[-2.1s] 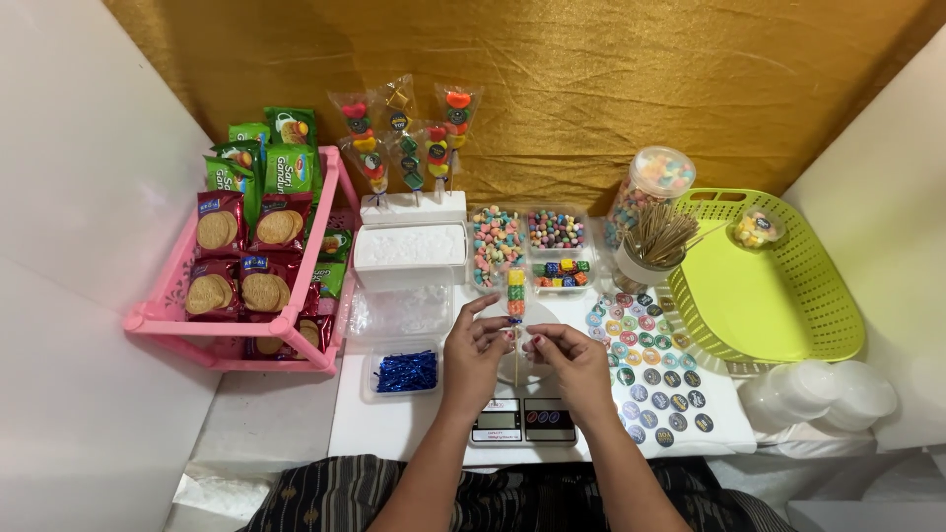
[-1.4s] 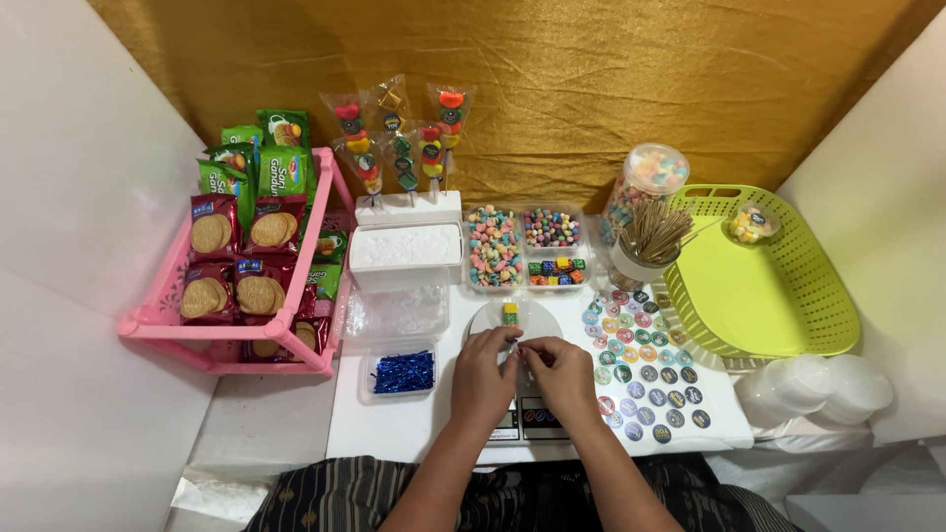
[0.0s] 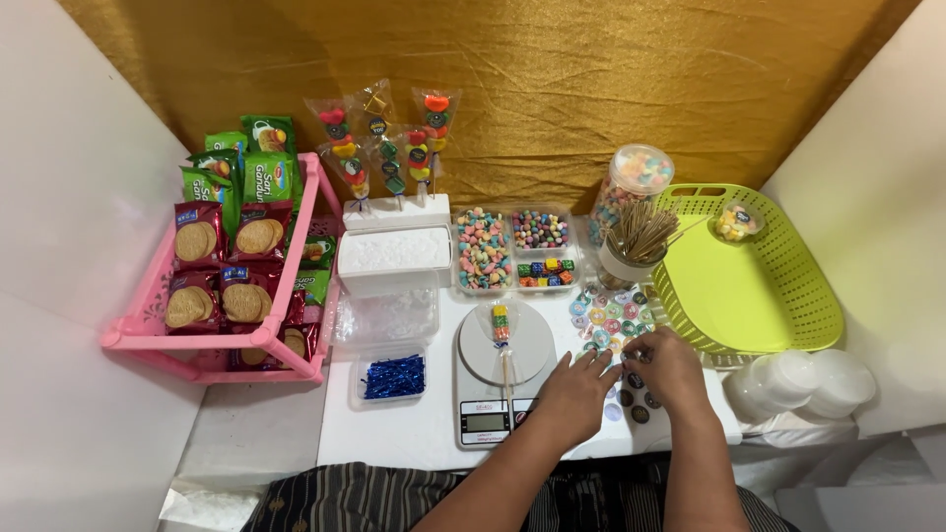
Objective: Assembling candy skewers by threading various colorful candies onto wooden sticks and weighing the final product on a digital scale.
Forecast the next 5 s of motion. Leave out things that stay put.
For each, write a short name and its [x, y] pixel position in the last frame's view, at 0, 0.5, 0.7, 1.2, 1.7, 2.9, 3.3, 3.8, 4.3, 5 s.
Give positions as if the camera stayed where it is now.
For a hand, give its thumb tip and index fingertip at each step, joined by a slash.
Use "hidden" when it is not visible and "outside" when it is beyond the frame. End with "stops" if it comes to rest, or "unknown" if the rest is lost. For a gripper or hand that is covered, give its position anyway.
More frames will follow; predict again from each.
dark round sticker: [633, 362] [633, 362] [633, 362] hidden hidden hidden hidden [643, 361] [620, 324] [559, 315]
left hand: [595, 400]/[621, 365] [592, 397]/[618, 367] [592, 399]/[619, 367] [592, 402]/[619, 368] [607, 397]/[619, 352] [606, 397]/[619, 350] [605, 397]/[618, 351] [608, 394]/[620, 351] [601, 354]/[610, 350] [558, 316]/[559, 312]
right hand: [628, 363]/[629, 351] [626, 360]/[633, 351] [644, 355]/[632, 354] [654, 351]/[636, 349] [635, 345]/[634, 354] [638, 353]/[631, 354] [639, 357]/[635, 361] [643, 358]/[645, 367] [621, 322]/[619, 321] [565, 313]/[567, 299]

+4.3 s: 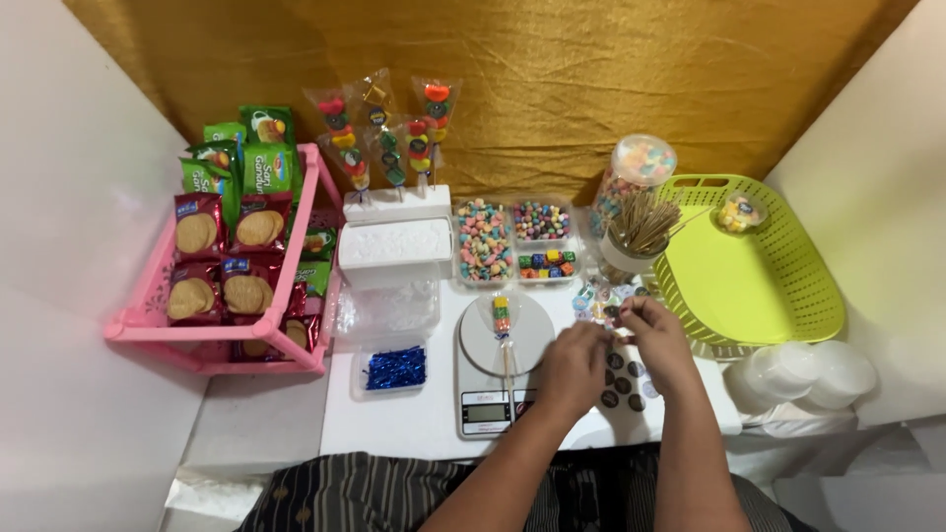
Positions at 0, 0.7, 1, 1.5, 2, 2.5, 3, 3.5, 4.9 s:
dark round sticker: [619, 313] [563, 302] [557, 304] [528, 301] [514, 304] [511, 309] [514, 301] [512, 294] [522, 301]
left hand: [600, 344]/[609, 340] [558, 306]/[559, 302] [549, 306]/[542, 286] [518, 300]/[513, 278] [484, 315]/[469, 295] [493, 318]/[470, 290] [494, 316]/[469, 278] [497, 306]/[478, 267] [518, 291]/[500, 264]
right hand: [621, 311]/[619, 311] [565, 303]/[567, 289] [561, 302]/[559, 288] [538, 301]/[535, 296] [519, 306]/[513, 304] [514, 309]/[511, 307] [521, 303]/[517, 300] [521, 294]/[522, 290] [525, 286]/[525, 279]

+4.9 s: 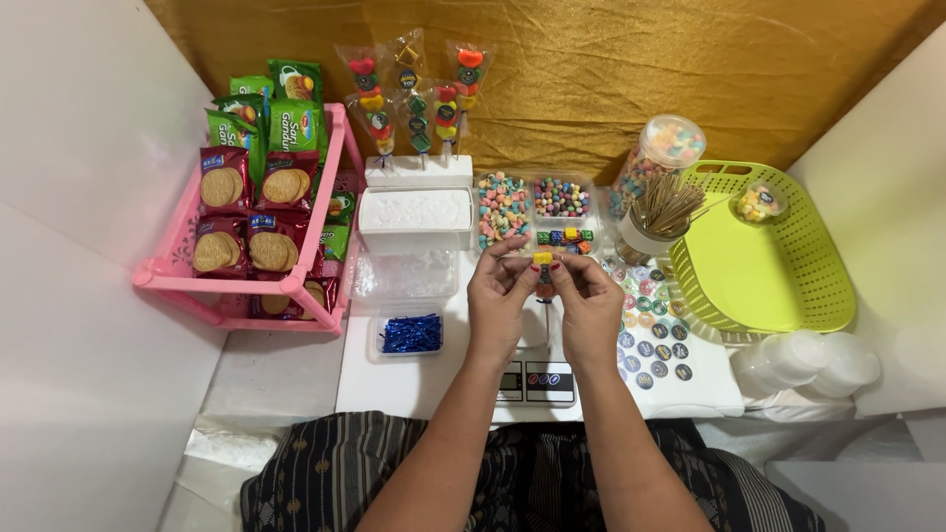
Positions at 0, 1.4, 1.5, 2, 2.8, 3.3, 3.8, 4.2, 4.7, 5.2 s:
wrapped cube candy skewer: [544, 284] [563, 284] [565, 285] [571, 277] [443, 186] [384, 156] [385, 154] [390, 161] [397, 167] [394, 170]
dark round sticker: [544, 275] [564, 275] [564, 276] [577, 265] [440, 176] [381, 147] [383, 147] [390, 160] stops
left hand: [540, 265]/[524, 238] [555, 288]/[543, 239] [555, 290]/[542, 237] [561, 316]/[564, 306] [451, 223]/[453, 216] [399, 181]/[393, 178] [392, 186]/[397, 177] [395, 191]/[396, 175] [402, 193]/[405, 186] [405, 197]/[401, 197]
right hand: [548, 260]/[548, 254] [566, 264]/[567, 252] [571, 262]/[571, 253] [606, 253]/[588, 248] [542, 304]/[532, 302] stops

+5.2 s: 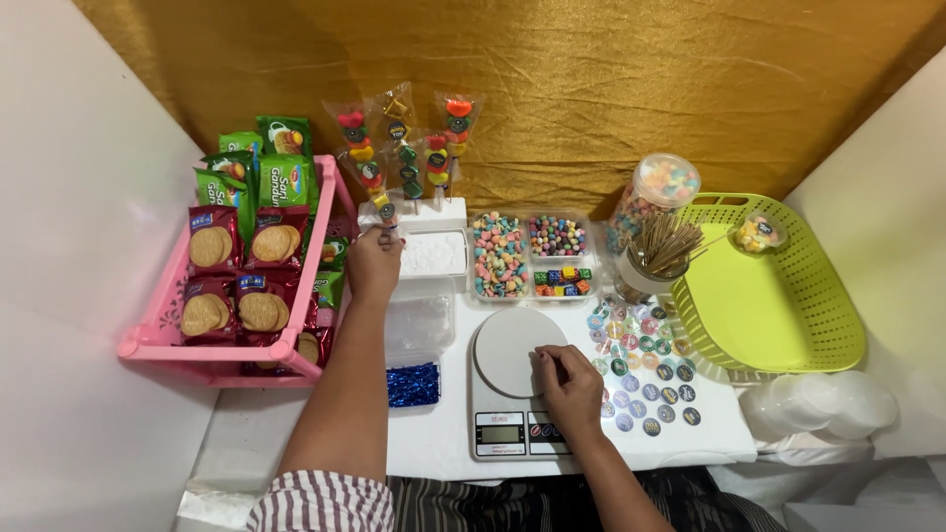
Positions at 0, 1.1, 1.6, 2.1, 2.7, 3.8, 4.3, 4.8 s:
wooden skewer stick: hidden hidden [662, 217] [715, 218] [512, 339] [481, 377] [486, 387] [506, 371]
left hand: [400, 242]/[396, 241] [509, 390]/[515, 363] [508, 390]/[516, 367] [508, 391]/[518, 367] [405, 333]/[484, 281] [433, 325]/[466, 296] [382, 330]/[436, 287] [429, 339]/[483, 306]
right hand: [545, 356]/[538, 352] [656, 214]/[658, 211] [674, 217]/[672, 210] [759, 210]/[749, 191] [574, 354]/[579, 345] [508, 393]/[497, 412] [502, 403]/[498, 408] [523, 387]/[526, 384]

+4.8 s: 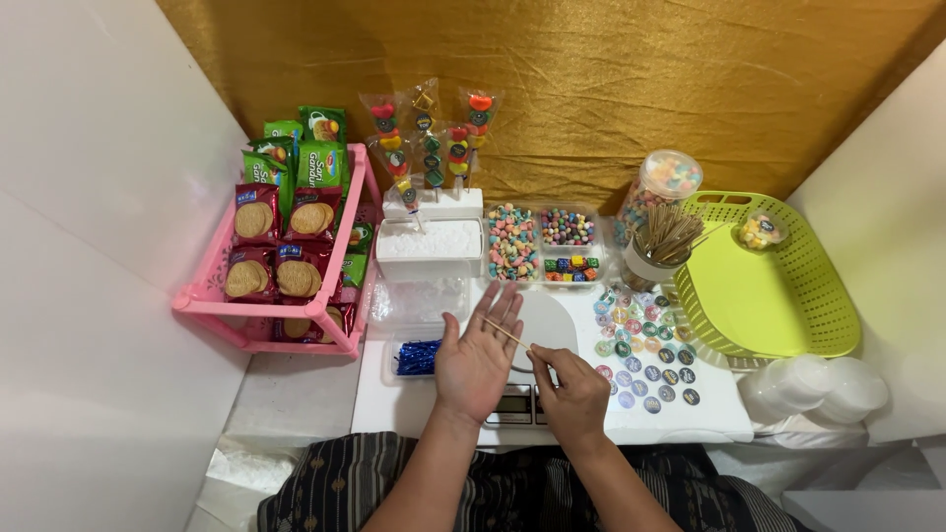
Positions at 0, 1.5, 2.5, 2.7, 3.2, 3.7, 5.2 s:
wooden skewer stick: [516, 340] [571, 249] [579, 310] [574, 316] [554, 328] [550, 333] [541, 340]
blue cube candy: hidden hidden [539, 322] [532, 331] [519, 313] stops
left hand: [446, 309]/[496, 282] [494, 375]/[498, 328] [515, 347]/[513, 316] [533, 338]/[534, 318] [518, 321]/[520, 303] stops
right hand: [531, 355]/[534, 351] [570, 270]/[569, 264] [539, 324]/[543, 317] [530, 335]/[537, 326] [560, 356]/[545, 342] [565, 363]/[551, 340] [562, 362]/[547, 347]

